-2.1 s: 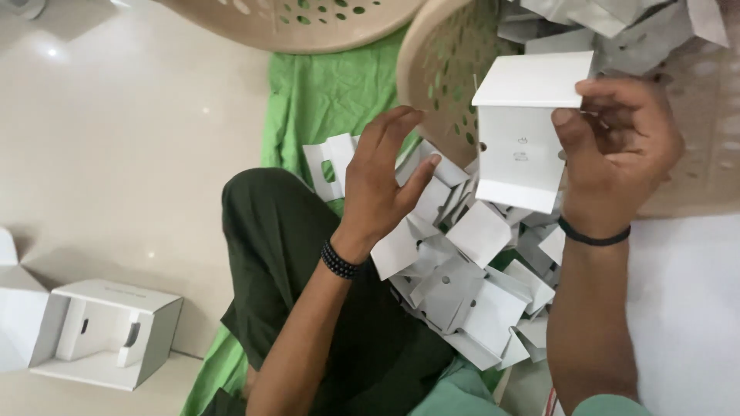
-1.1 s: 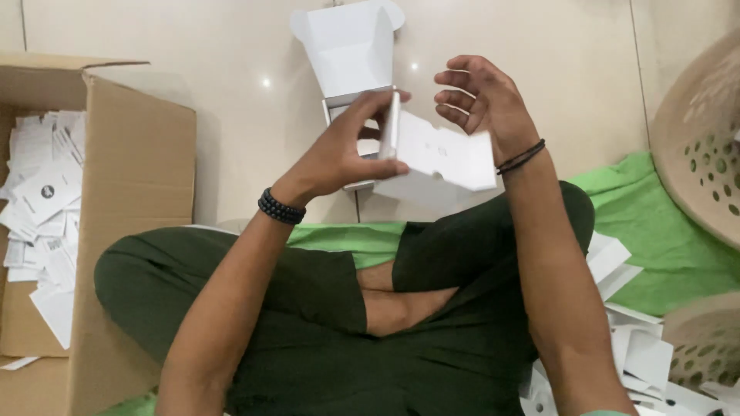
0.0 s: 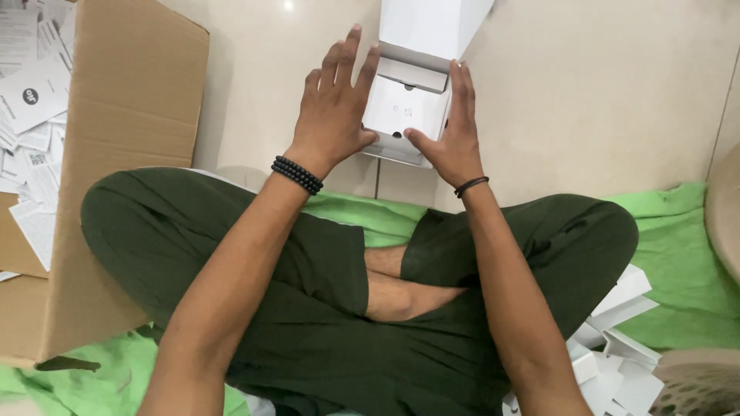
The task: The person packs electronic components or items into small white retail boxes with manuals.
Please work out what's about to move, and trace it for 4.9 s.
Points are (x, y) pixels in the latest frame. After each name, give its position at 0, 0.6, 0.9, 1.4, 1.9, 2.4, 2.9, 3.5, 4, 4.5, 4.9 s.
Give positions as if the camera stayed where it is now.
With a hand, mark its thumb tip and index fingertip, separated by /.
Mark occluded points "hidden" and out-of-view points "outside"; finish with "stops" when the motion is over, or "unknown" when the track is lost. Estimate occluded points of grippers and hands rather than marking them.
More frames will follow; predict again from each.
white cardboard insert with round hole: (405, 112) (424, 124) (424, 124) (424, 124) hidden hidden hidden hidden hidden hidden hidden
white retail box: (405, 121) (419, 133) (419, 133) (430, 113) (435, 111) (445, 103) (470, 99) hidden hidden hidden hidden
left hand: (370, 134)/(372, 49) (391, 46)/(351, 1) (346, 19)/outside (340, 32)/(391, 21) (380, 51)/(402, 47) (435, 108)/(422, 34) (352, 61)/(322, 22) (338, 119)/(313, 46) (334, 113)/(313, 62) (586, 62)/(603, 9) outside
right hand: (414, 129)/(452, 63) (488, 70)/(493, 41) (559, 24)/outside (572, 86)/(518, 57) (539, 101)/(512, 70) (578, 121)/(584, 104) (464, 145)/(504, 127) (311, 0)/outside (390, 118)/(388, 76) (730, 23)/outside outside

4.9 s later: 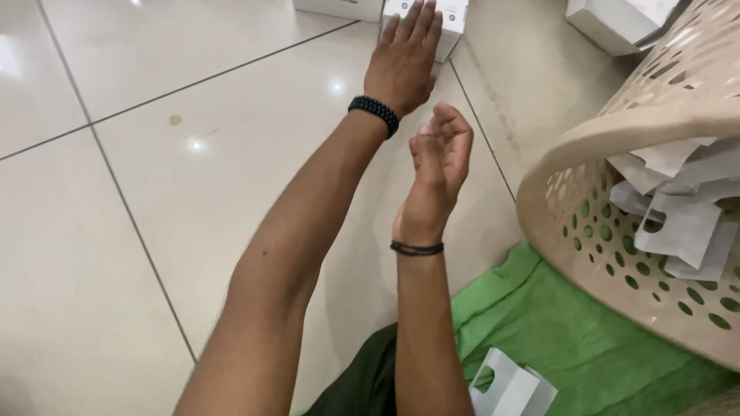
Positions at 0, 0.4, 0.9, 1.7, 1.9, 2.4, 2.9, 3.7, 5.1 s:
white retail box: (425, 23) (400, 54) (324, 188) (254, 243) (276, 259) (265, 274) (250, 279) (233, 311) (233, 311)
left hand: (431, 76)/(433, 17) (412, 128)/(395, 67) (319, 262)/(292, 225) (158, 281)/(185, 268) (193, 292)/(175, 256) (152, 274)/(125, 235) (94, 259)/(63, 243) outside outside
right hand: (426, 129)/(438, 106) (433, 130)/(441, 111) (340, 182)/(355, 184) (254, 341)/(211, 346) (286, 319)/(265, 315) (287, 328)/(257, 335) (254, 351)/(232, 346) outside outside

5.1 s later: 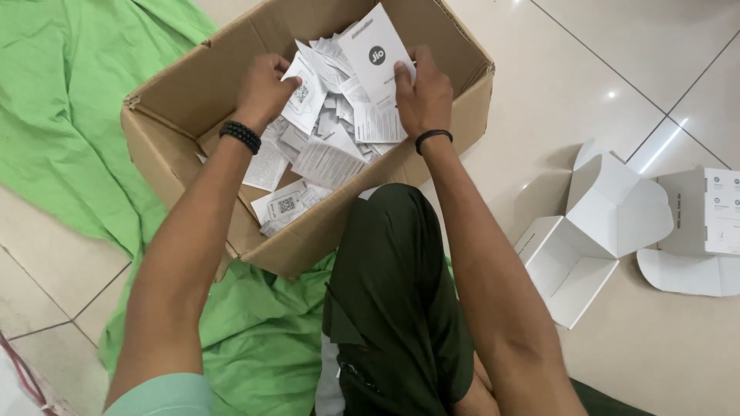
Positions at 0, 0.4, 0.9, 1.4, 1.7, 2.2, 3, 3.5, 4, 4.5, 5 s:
Jio logo manual: (377, 55) (374, 60) (380, 51) (378, 66) (383, 58) (386, 70) (638, 286) (643, 308) (649, 328) (649, 328) hidden
QR code leaflet: (303, 95) (332, 61) (354, 73) (357, 79) (349, 54) (360, 34) hidden hidden hidden hidden hidden
small white packet: hidden hidden hidden hidden hidden (347, 64) (603, 283) (612, 311) (620, 337) (620, 337) hidden
white cardboard insert with slot: outside outside outside outside outside outside outside outside outside outside (687, 347)
left hand: (301, 81)/(293, 75) (347, 79)/(343, 50) (311, 81)/(305, 82) (312, 65)/(320, 44) (317, 67)/(323, 50) (354, 64)/(358, 58) (604, 249)/(609, 235) (650, 310)/(676, 292) outside outside (676, 333)/(685, 299)
right hand: (400, 66)/(406, 57) (387, 70)/(402, 59) (392, 67)/(400, 50) (396, 81)/(401, 59) (398, 77)/(403, 54) (402, 83)/(413, 57) (603, 276)/(610, 273) (621, 368)/(658, 352) outside outside (720, 383)/(718, 346)

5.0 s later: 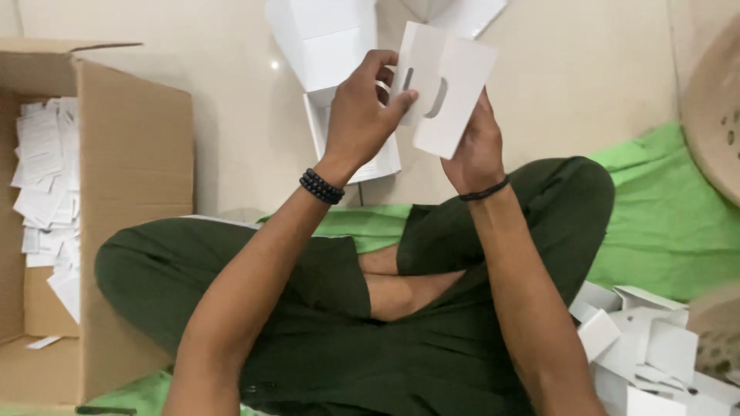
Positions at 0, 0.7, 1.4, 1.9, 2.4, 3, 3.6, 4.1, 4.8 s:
white cardboard insert with slot: (442, 90) (352, 127) (345, 119) (345, 119) (345, 119) hidden hidden hidden hidden
white cardboard insert with round hole: hidden hidden (666, 369) (681, 383) outside (362, 137) (307, 124) (320, 126) (305, 124)
left hand: (414, 93)/(394, 60) (329, 105)/(340, 91) (687, 346)/(731, 346) (711, 352)/(717, 342) (710, 258)/(702, 225) (352, 148)/(342, 92) (334, 152)/(313, 76) (339, 156)/(328, 95) (299, 72)/(285, 49)
right hand: (480, 90)/(456, 62) (394, 153)/(400, 127) (694, 394)/(717, 389) (697, 399)/(706, 398) outside (396, 141)/(404, 76) (369, 153)/(380, 96) (379, 157)/(378, 102) (390, 67)/(396, 47)

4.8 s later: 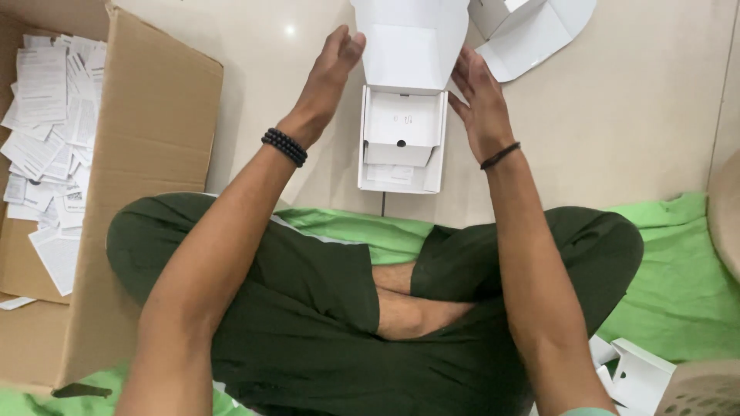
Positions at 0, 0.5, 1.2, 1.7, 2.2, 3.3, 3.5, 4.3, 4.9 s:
white retail box: (402, 139) (416, 118) (412, 115) (423, 108) outside hidden hidden hidden hidden
white retail box: (503, 14) (503, 14) (503, 14) (503, 14) (503, 14) outside outside (473, 32) (397, 251)
left hand: (367, 52)/(346, 23) (316, 28)/(363, 15) (385, 103)/(376, 70) (371, 85)/(341, 58) (334, 163)/(307, 101) (484, 30)/outside outside (390, 94)/(350, 45) (392, 178)/(381, 128)
right hand: (469, 64)/(466, 43) (558, 49)/(494, 22) (487, 83)/(451, 78) (435, 160)/(469, 140) (336, 13)/outside (501, 88)/(520, 51) (506, 65)/(525, 38) (501, 77)/(497, 55) (496, 52)/(477, 15)

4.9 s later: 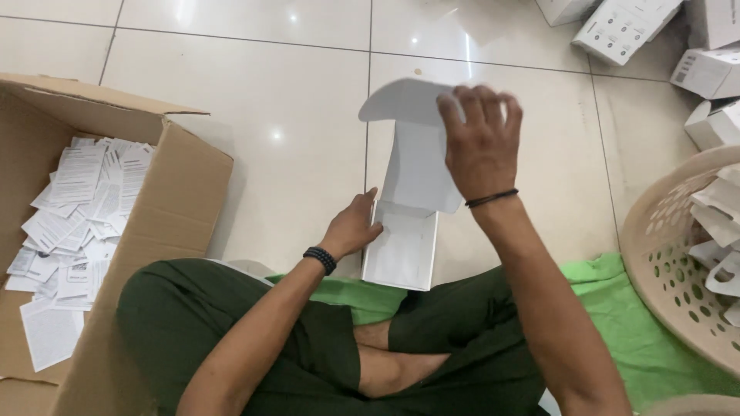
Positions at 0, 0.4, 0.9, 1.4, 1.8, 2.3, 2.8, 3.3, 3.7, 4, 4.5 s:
white retail box: (401, 243) (374, 229) (308, 239) stops
QR code leaflet: hidden hidden hidden hidden (125, 201) (150, 251) (171, 199) (154, 214) (167, 199) (150, 201) (142, 207)
QR code leaflet: hidden hidden hidden hidden hidden hidden (168, 238) (130, 229) (107, 219) (69, 219) hidden
left hand: (381, 224)/(372, 186) (363, 203)/(349, 176) (101, 185)/(78, 176) (172, 219)/(137, 209) (138, 225)/(127, 222) (132, 261)/(120, 252) (140, 242)/(128, 233) (128, 243)/(119, 231) (105, 241)/(104, 241) (80, 256)/(77, 236) (121, 278)/(83, 277)
right hand: (455, 125)/(443, 103) (384, 207)/(376, 181) (158, 205)/(131, 192) (146, 219)/(130, 223) (151, 220)/(117, 210) (166, 236)/(164, 216) (189, 197)/(186, 187) (184, 192)/(175, 197) (181, 177)/(173, 177) (159, 179)/(156, 157) (148, 186)/(138, 169)

